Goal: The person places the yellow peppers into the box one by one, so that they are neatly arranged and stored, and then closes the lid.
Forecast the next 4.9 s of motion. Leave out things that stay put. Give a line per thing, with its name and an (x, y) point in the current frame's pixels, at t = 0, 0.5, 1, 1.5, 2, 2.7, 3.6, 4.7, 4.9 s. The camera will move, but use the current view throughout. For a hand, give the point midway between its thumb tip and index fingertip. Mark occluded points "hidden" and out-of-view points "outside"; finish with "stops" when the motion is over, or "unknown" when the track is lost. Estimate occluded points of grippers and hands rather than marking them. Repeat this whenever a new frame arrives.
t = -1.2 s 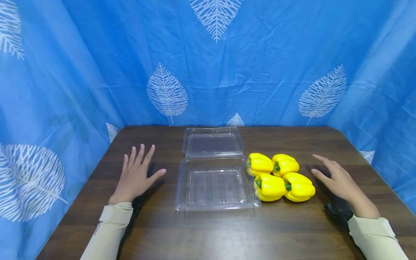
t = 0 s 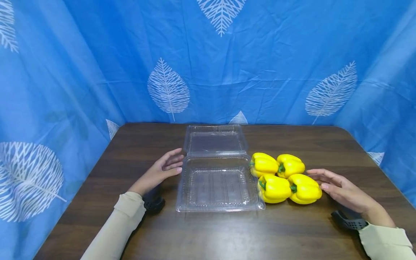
yellow bell pepper: (305, 189) (305, 189) (307, 190) (308, 187) (309, 184) (299, 178) (281, 171) (259, 168) (255, 168)
left hand: (182, 159) (187, 167) stops
right hand: (317, 179) (310, 187) (311, 187) (313, 183) (315, 180) (305, 176) (287, 171) (262, 168) (259, 166)

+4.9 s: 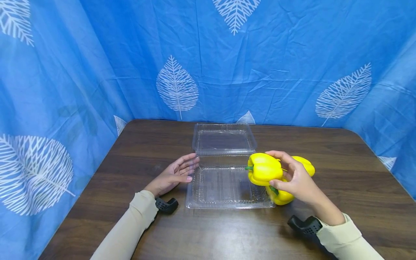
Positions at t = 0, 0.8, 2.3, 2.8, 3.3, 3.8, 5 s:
yellow bell pepper: (265, 169) (249, 168) (221, 176) (215, 181) (211, 184) (209, 187) (212, 189)
right hand: (269, 168) (253, 166) (224, 173) (217, 178) (213, 182) (211, 185) (220, 186)

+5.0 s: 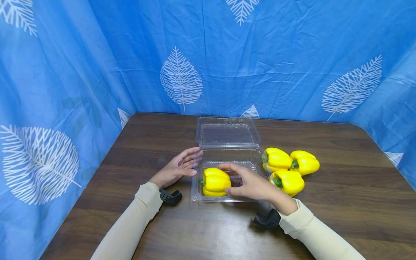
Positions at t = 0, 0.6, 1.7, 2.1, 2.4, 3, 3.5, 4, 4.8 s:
yellow bell pepper: (288, 182) (288, 182) (288, 182) (288, 182) (288, 182) (288, 182) (288, 182) (291, 189) (296, 187)
right hand: (223, 180) (239, 180) (282, 177) (295, 177) (297, 177) (292, 186) (291, 189) (293, 190) (297, 184)

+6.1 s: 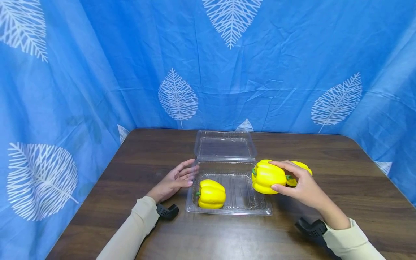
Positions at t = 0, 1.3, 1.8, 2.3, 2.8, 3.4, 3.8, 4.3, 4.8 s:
yellow bell pepper: (269, 178) (243, 173) (235, 171) (226, 167) (215, 166) (210, 168) (209, 169) (209, 172) (209, 173)
right hand: (273, 175) (247, 169) (240, 165) (231, 161) (220, 161) (214, 163) stops

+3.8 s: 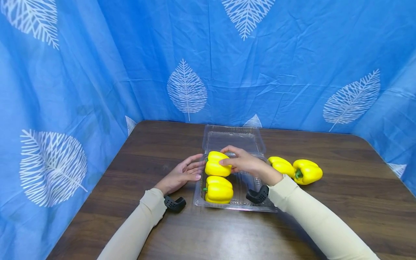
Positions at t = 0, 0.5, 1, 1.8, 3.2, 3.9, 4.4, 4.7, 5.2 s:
right hand: (222, 159) (220, 162) (220, 159) (228, 167) (251, 158) (261, 160) (272, 163) (278, 162) (292, 158)

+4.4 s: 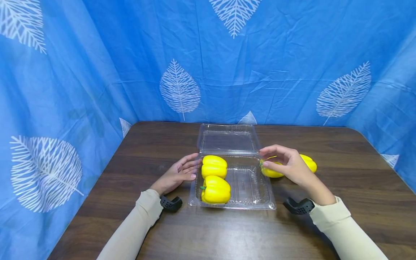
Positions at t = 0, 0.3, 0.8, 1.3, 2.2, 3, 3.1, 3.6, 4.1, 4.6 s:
yellow bell pepper: (307, 163) (307, 163) (307, 163) (307, 163) (302, 166) (303, 165) (303, 165) (306, 157) (304, 152) (294, 154)
right hand: (265, 159) (271, 158) (285, 153) (291, 154) (298, 164) (303, 165) (304, 165) (306, 156) (304, 152) (293, 155)

